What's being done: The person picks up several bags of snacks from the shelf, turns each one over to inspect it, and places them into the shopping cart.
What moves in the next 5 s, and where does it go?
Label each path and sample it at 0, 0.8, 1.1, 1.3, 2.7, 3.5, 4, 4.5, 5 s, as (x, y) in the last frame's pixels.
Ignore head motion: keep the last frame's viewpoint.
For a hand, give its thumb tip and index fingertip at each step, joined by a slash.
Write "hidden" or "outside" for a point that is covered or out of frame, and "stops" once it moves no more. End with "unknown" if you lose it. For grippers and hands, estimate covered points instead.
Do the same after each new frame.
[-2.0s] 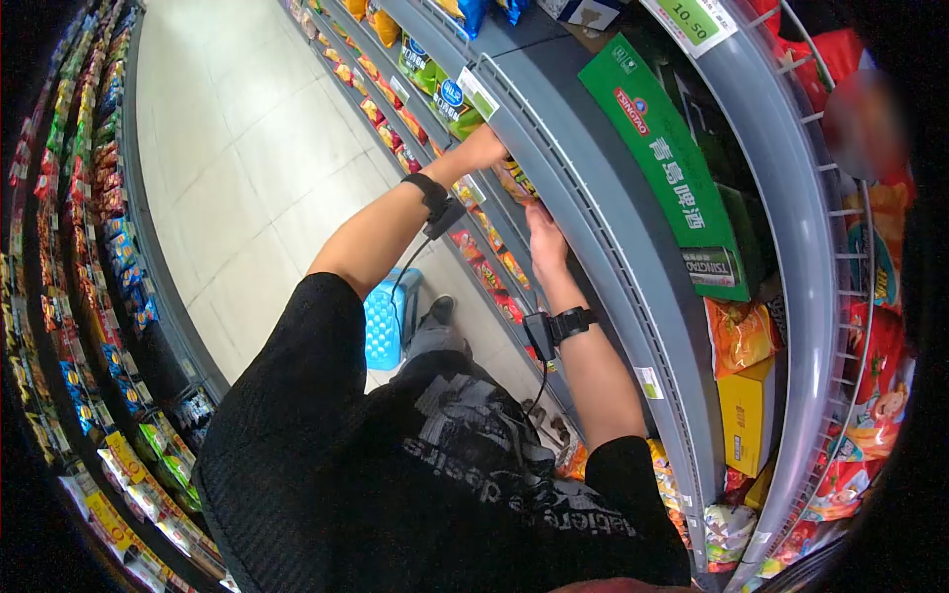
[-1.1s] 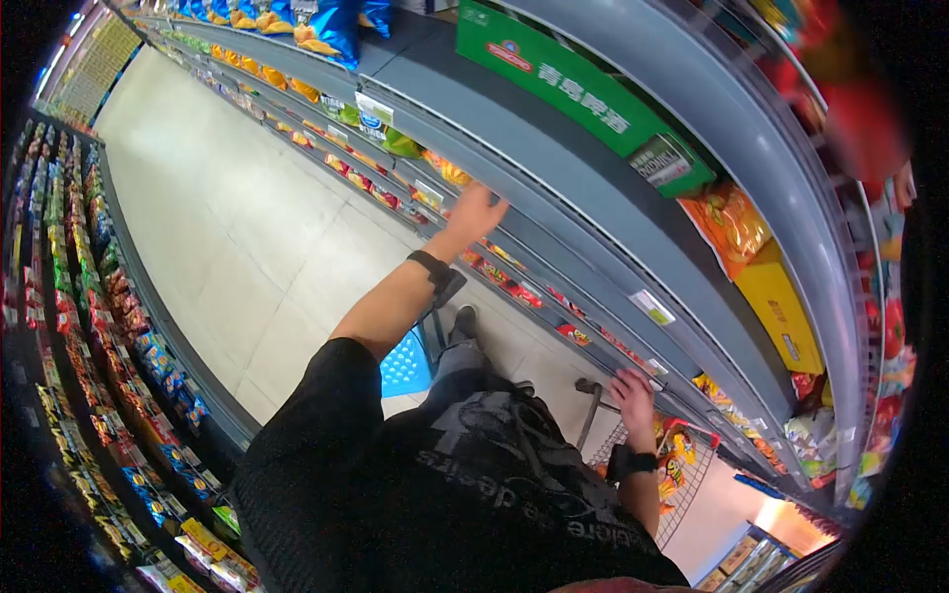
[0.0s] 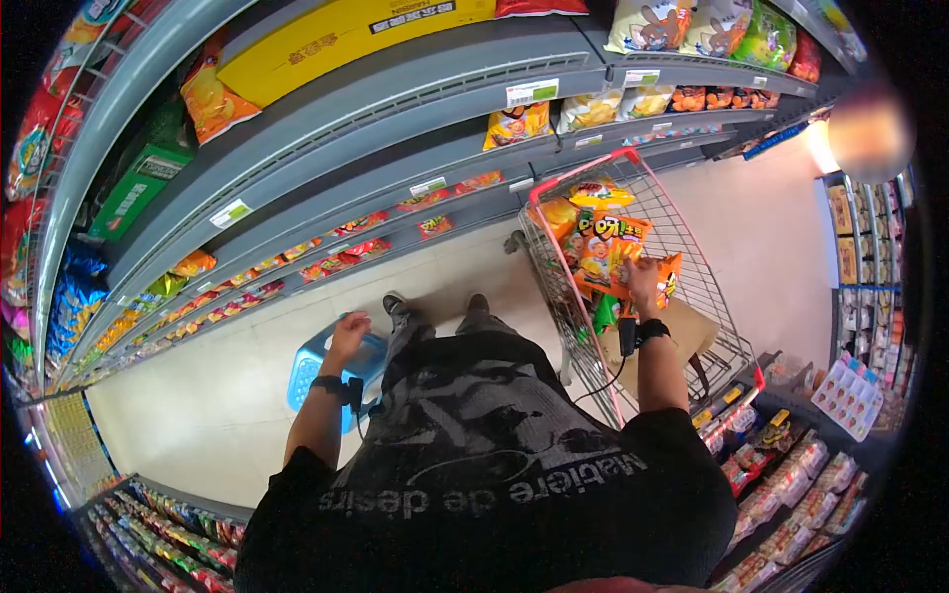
orange potato sticks bag: (609, 252) (619, 234) (518, 253) (460, 274) (420, 270) (366, 258) (277, 280) (220, 257) (205, 251)
left hand: (366, 323)/(367, 314) (404, 300)/(403, 284) (477, 282)/(466, 235) (449, 288)/(437, 251) (405, 282)/(385, 253) (338, 276)/(310, 255) (248, 293)/(247, 275) (192, 269)/(188, 262) (174, 269)/(163, 258)
right hand: (626, 257)/(637, 261) (630, 255)/(634, 244) (541, 294)/(554, 248) (487, 312)/(495, 257) (440, 270)/(438, 237) (360, 272)/(367, 241) (267, 275)/(274, 248) (208, 265)/(213, 250) (196, 260)/(195, 240)

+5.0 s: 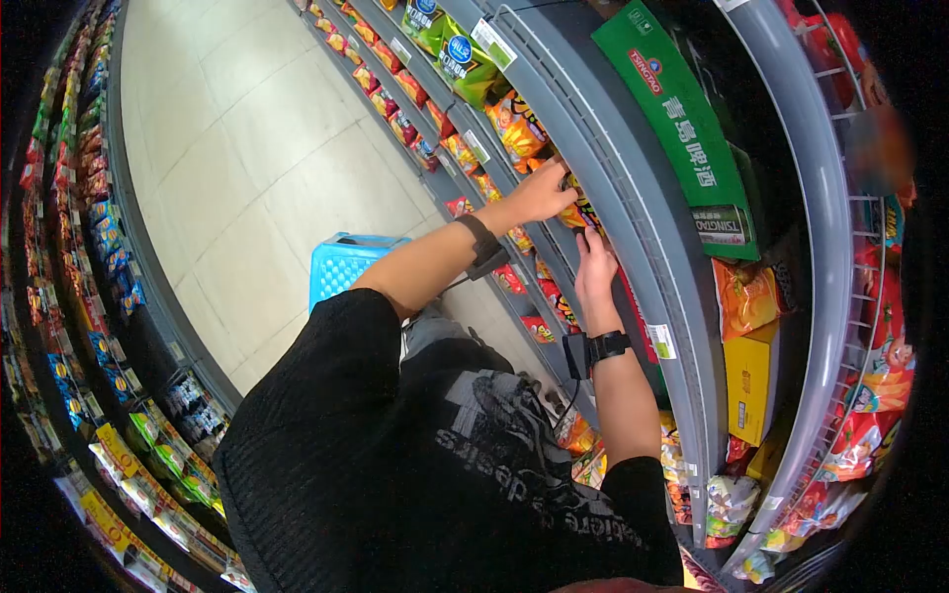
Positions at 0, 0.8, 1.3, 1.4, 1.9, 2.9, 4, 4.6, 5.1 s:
orange potato sticks bag: (572, 205) (569, 199) (553, 198) stops
green potato sticks bag: (583, 479) (583, 479) (583, 479) (583, 479) (583, 479) (578, 483) (603, 431) (595, 398) (596, 377)
left hand: (577, 191)/(586, 159) (558, 194)/(551, 169) (454, 331)/(456, 331) (425, 336)/(424, 334) (482, 343)/(483, 340) (502, 416)/(502, 408) (611, 443)/(614, 415) (604, 398)/(609, 368) (590, 392)/(600, 353)
right hand: (587, 229)/(602, 214) (566, 269)/(575, 254) (587, 401)/(586, 395) (587, 421)/(586, 415) (587, 481)/(585, 479) (570, 494)/(567, 492) (602, 466)/(619, 438) (610, 422)/(614, 399) (600, 401)/(623, 375)

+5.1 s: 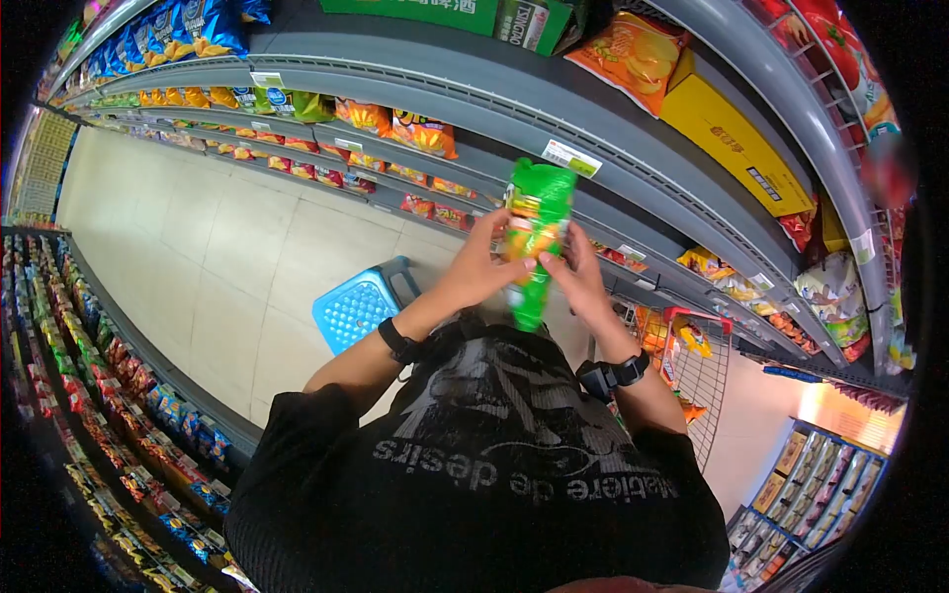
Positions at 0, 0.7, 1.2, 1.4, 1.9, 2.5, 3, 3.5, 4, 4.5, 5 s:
green potato sticks bag: (534, 242) (519, 246) (514, 252) (517, 241) (441, 231) (328, 24) (289, 3) (283, 2) (298, 4) stops
left hand: (523, 256)/(506, 215) (504, 247)/(494, 217) (502, 232)/(504, 225) (491, 239)/(479, 216) (437, 238)/(424, 209) (283, 59)/(270, 31) outside outside (171, 296)/(254, 114) (193, 580)/outside (193, 571)/outside
right hand: (540, 259)/(556, 220) (538, 244)/(545, 224) (541, 241)/(529, 236) (525, 242)/(528, 225) (471, 244)/(480, 207) (336, 51)/(347, 29) (301, 22)/outside (293, 44)/outside (441, 145)/(426, 133) (598, 261)/(592, 252) (593, 281)/(588, 274)

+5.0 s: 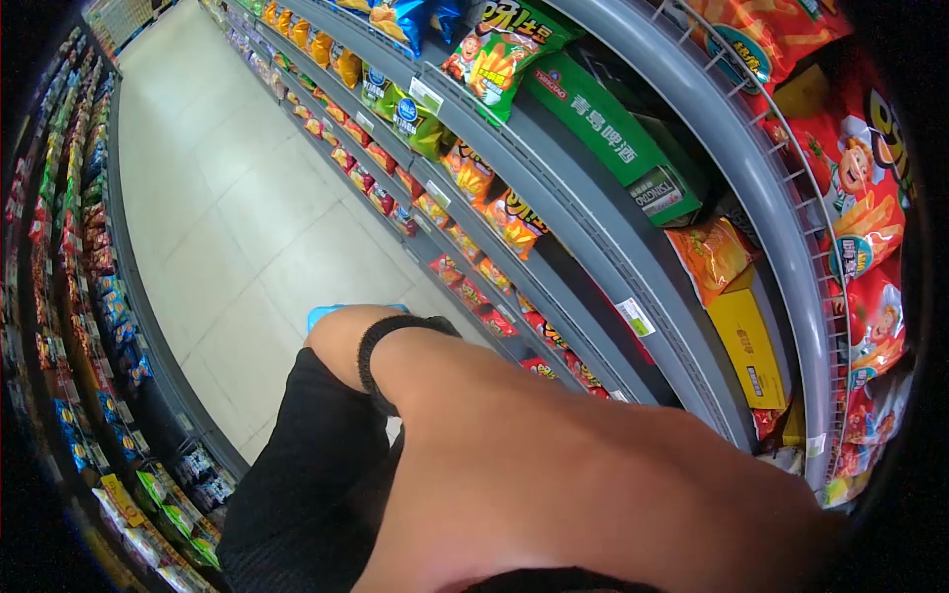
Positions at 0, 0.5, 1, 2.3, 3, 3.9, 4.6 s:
yellow potato sticks bag: (649, 483) (649, 483) (649, 483) (641, 489) (644, 503) (686, 523) (674, 542)
left hand: outside/(724, 589) (577, 340)/(592, 320) (415, 379)/(415, 377) (492, 441)/(486, 430) (520, 448)/(519, 439) (662, 498)/(664, 476) (647, 515)/(655, 492)
right hand: (591, 413)/(589, 406) (595, 415)/(595, 408) (595, 463)/(594, 460) (644, 489)/(627, 489) (632, 509)/(629, 507) (639, 529)/(640, 519) (646, 530)/(653, 505)

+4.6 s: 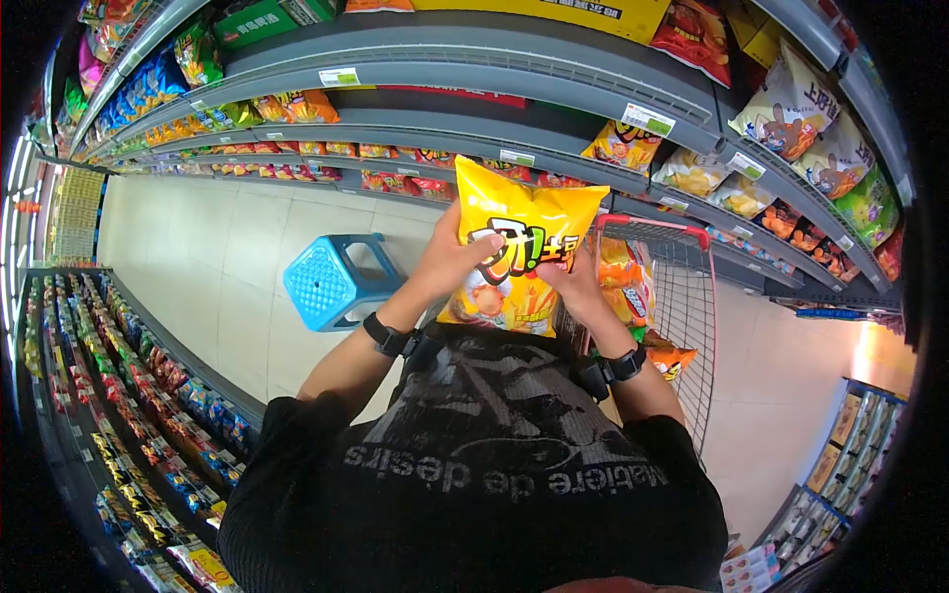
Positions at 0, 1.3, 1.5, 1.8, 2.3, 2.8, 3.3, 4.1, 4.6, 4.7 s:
yellow potato sticks bag: (517, 249) (546, 236) (550, 230) (541, 239) (541, 231) (513, 185) (522, 158) (557, 131) (565, 132) (568, 131)
left hand: (500, 239)/(493, 200) (529, 250)/(522, 199) (539, 246)/(526, 193) (533, 209)/(533, 200) (533, 198)/(532, 194) (524, 187)/(511, 157) (512, 145)/(506, 132) (547, 115)/(538, 100) (556, 105)/(547, 96) (556, 114)/(546, 106)
right hand: (535, 268)/(540, 229) (574, 240)/(578, 211) (574, 237)/(581, 209) (567, 235)/(555, 223) (568, 223)/(557, 215) (532, 225)/(552, 189) (545, 163)/(561, 147) (566, 145)/(588, 132) (605, 297)/(608, 294) (606, 315)/(609, 315)

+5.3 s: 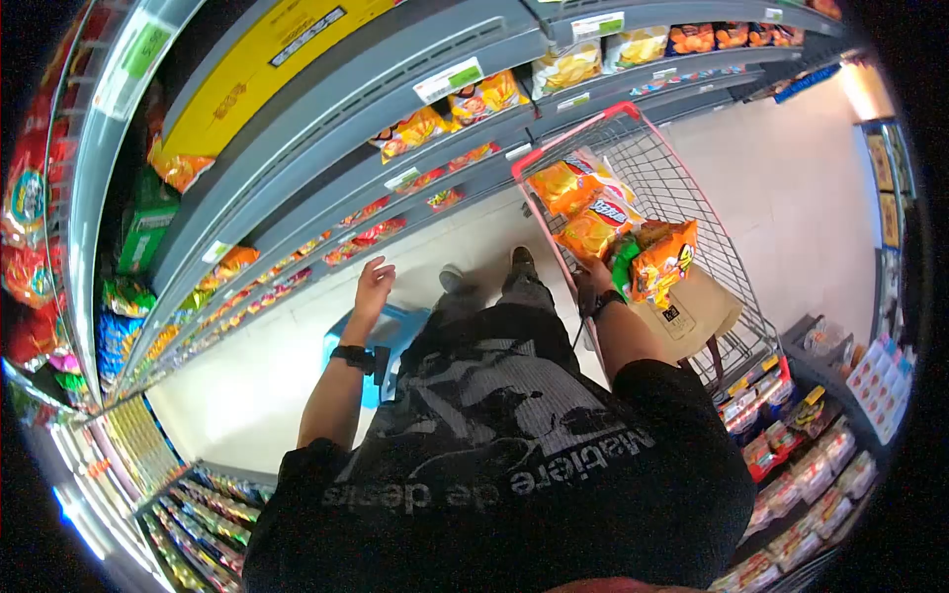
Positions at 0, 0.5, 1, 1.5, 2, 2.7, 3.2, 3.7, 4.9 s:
orange and white chips bag: (598, 227) (596, 226) (432, 270) (291, 359) (266, 385) (271, 358) (256, 388) (266, 377) (289, 351)
left hand: (392, 272)/(384, 257) (374, 307)/(374, 295) (351, 310)/(369, 296) (309, 335)/(306, 304) (276, 373)/(268, 337) (296, 369)/(276, 338) (276, 376)/(271, 339) (285, 377)/(268, 337) (299, 340)/(287, 315)
right hand: (584, 257)/(580, 258) (603, 244)/(604, 247) (508, 286)/(506, 288) (359, 377)/(364, 336) (302, 373)/(303, 332) (303, 341)/(309, 307) (283, 377)/(276, 328) (297, 357)/(299, 325) (319, 340)/(326, 311)

